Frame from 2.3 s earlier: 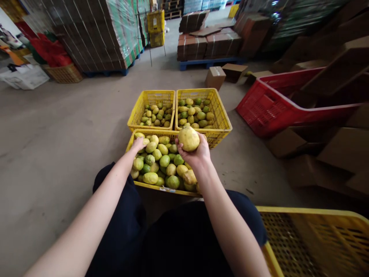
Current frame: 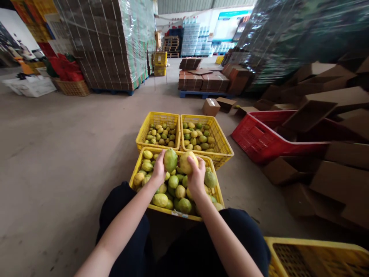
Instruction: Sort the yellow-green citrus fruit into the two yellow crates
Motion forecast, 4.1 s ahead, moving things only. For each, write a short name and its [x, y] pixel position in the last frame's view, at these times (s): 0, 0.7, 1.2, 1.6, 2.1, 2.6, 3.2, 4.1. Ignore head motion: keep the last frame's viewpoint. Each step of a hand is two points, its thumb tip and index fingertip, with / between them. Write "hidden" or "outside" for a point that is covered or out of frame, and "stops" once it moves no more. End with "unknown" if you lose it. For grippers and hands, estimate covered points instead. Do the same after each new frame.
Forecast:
large yellow citrus fruit: [187, 163] [185, 165] [186, 166] [188, 172] [189, 178] [189, 183] [192, 177] [191, 179]
green citrus fruit: [170, 160] [164, 162] [164, 160] [165, 167] [163, 174] [163, 178] [166, 169] [168, 171]
left hand: [166, 150]/[168, 151] [160, 156]/[164, 154] [160, 152]/[167, 151] [167, 153]/[169, 156] [168, 162]/[171, 173] [169, 168]/[170, 180] [169, 157]/[172, 166] [171, 159]/[176, 167]
right hand: [189, 156]/[193, 157] [190, 158]/[186, 159] [190, 156]/[187, 158] [194, 156]/[185, 161] [191, 165]/[180, 170] [190, 169]/[179, 176] [197, 161]/[186, 169] [194, 163]/[183, 170]

